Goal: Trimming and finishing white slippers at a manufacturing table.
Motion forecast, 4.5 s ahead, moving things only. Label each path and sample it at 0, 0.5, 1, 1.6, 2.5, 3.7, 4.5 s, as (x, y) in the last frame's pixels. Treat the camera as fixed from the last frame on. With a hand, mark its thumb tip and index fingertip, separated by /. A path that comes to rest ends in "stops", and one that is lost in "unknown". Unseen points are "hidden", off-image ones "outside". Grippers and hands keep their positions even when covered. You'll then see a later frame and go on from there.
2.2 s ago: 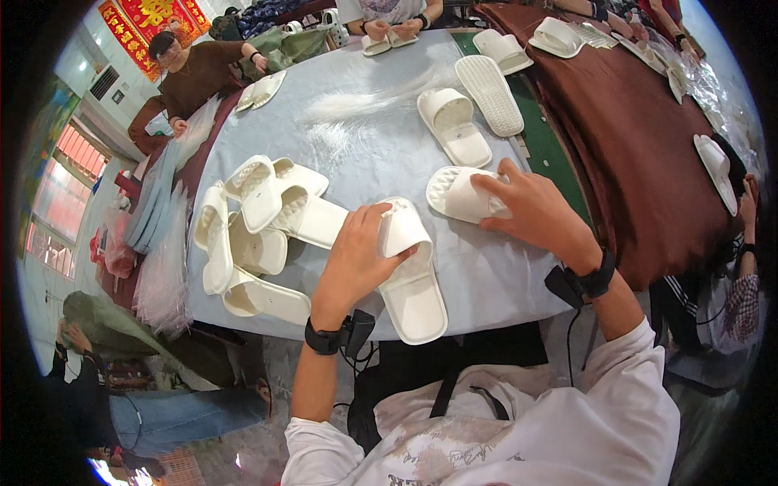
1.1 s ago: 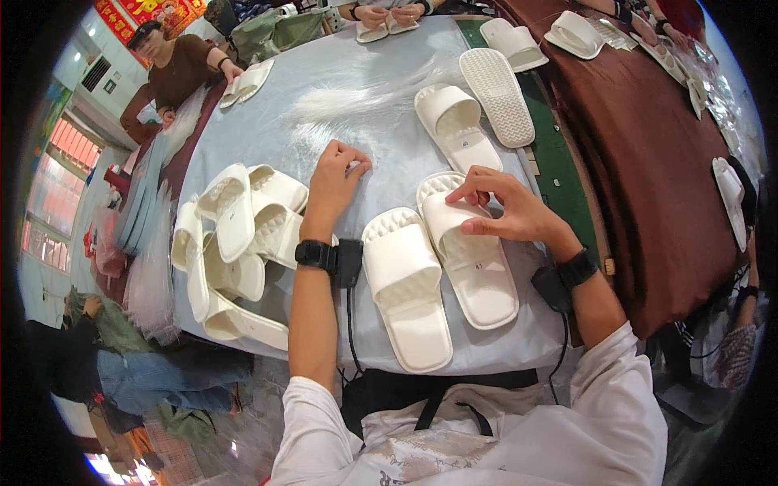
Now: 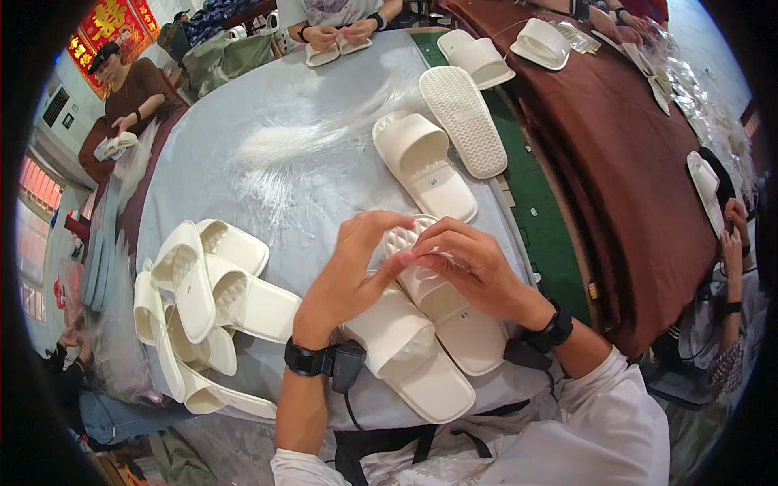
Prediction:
white slide slipper: (405, 352) (405, 352) (405, 352) (405, 352) (405, 352) (405, 352) (405, 325)
thin clear plastic tie: (413, 247) hidden hidden hidden (334, 186) (427, 267) (399, 277)
left hand: (414, 257)/(415, 234) (360, 217)/(367, 210) (353, 195)/(360, 188) (352, 193)/(356, 182) (326, 192)/(327, 176) (411, 276)/(411, 264) (385, 272)/(382, 249)
right hand: (423, 267)/(420, 256) (435, 300)/(424, 304) (549, 255)/(523, 259) (626, 286)/(623, 286) (563, 154)/(553, 162) (442, 278)/(452, 276) (428, 323)/(437, 319)

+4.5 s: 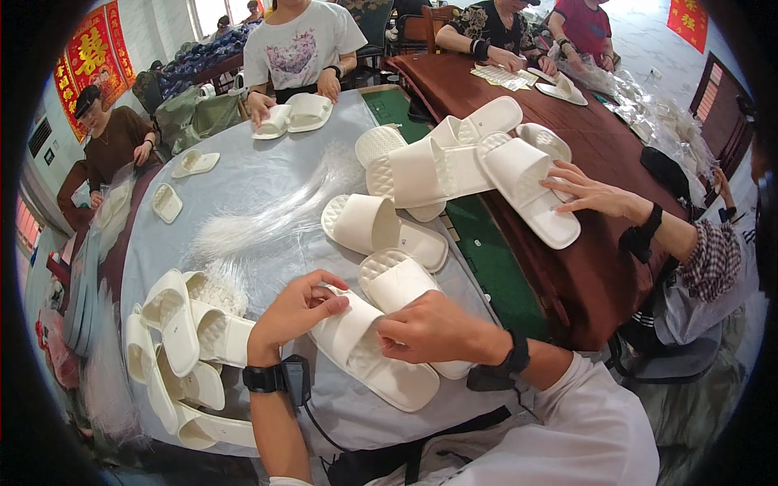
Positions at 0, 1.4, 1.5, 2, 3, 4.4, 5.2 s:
white slide slipper: (371, 349) (378, 365) stops
white slide slipper: (413, 304) (413, 304) (413, 304) (403, 309) (390, 304) (399, 321) (399, 321)
thin clear plastic tie: (362, 310) hidden hidden (363, 279) (366, 283) (377, 270) (383, 276)
left hand: (350, 306)/(346, 289) (270, 252)/(273, 245) (322, 264)/(321, 254) (350, 289)/(343, 288) (348, 284)/(348, 276) (361, 267)/(352, 257) (374, 283)/(370, 278)
right hand: (392, 347)/(400, 342) (421, 244)/(410, 260) (408, 273)/(411, 273) (401, 296)/(384, 272) (396, 297)/(398, 292) (389, 267)/(385, 263) (389, 280)/(389, 272)

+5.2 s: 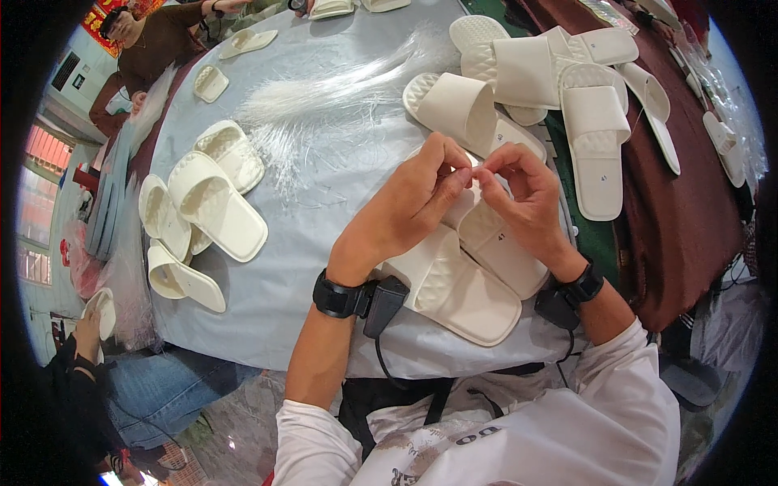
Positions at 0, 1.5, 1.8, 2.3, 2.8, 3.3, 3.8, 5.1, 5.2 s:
thin clear plastic tie: (474, 174) (482, 157) (472, 156) (470, 161) (475, 154) (480, 160) (502, 170) (486, 174) (486, 175)
left hand: (462, 180)/(458, 172) (462, 170)/(478, 156) (459, 158)/(460, 140) (464, 161)/(440, 156) (462, 163)/(456, 156) (465, 174)/(468, 169) (478, 191)/(480, 184) (482, 178)/(480, 164) (482, 176)/(480, 163)
right hand: (480, 180)/(481, 170) (482, 169)/(483, 155) (481, 171)/(481, 160) (477, 168)/(474, 159) (489, 157)/(483, 149) (486, 164)/(483, 164) (493, 177)/(492, 170) (494, 169)/(486, 162) (495, 167)/(487, 160)

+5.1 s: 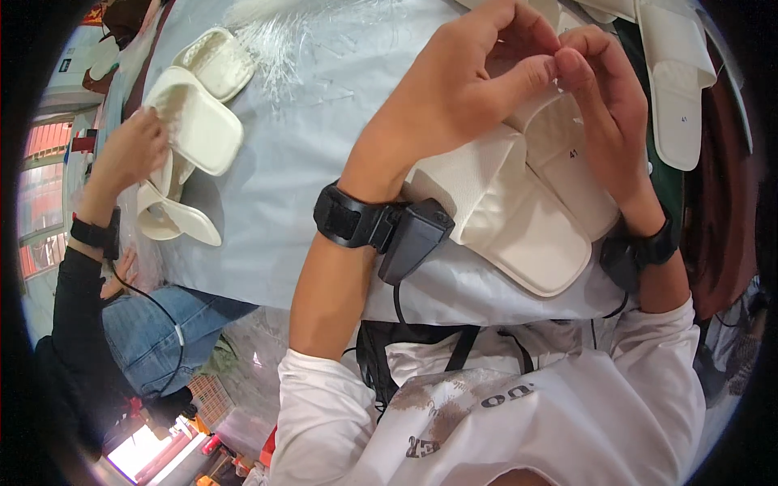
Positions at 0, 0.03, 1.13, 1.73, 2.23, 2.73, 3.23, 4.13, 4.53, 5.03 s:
white slide slipper: (501, 209) (501, 209) (501, 209) (501, 209) (501, 209) (501, 209) (527, 222) (222, 176) (218, 188) (218, 188)
white slide slipper: (565, 156) (565, 156) (565, 156) (565, 156) (565, 156) (565, 156) (558, 128) (302, 108) (283, 109) (283, 109)
white slide slipper: outside outside outside outside outside outside outside outside (471, 79) (473, 84)
left hand: (556, 69)/(549, 53) (556, 67)/(550, 51) (531, 40)/(541, 48) (571, 86)/(567, 71) (544, 22)/(541, 15) (556, 61)/(552, 51) (519, 179)/(492, 74) (272, 80)/(242, 43) (469, 49)/outside (461, 103)/(394, 34)
right hand: (569, 63)/(556, 52) (570, 61)/(556, 51) (580, 31)/(566, 42) (626, 49)/(589, 37) (622, 59)/(569, 45) (611, 41)/(584, 39) (563, 111)/(565, 69) (506, 41)/(490, 12) (510, 129)/(453, 85) (570, 40)/(587, 16)

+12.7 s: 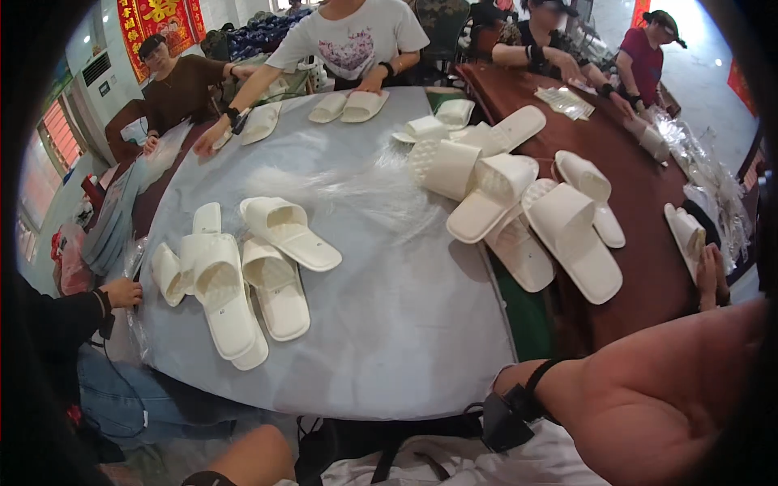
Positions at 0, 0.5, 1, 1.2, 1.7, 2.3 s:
white slide slipper: (573, 239) (570, 234) (565, 235) (561, 232) (371, 297) (375, 308)
left hand: (129, 468)/outside (125, 439)/(147, 388) (373, 239)/(380, 227) (398, 262)/(405, 245) (368, 242)/(369, 202) (386, 272)/(387, 235)

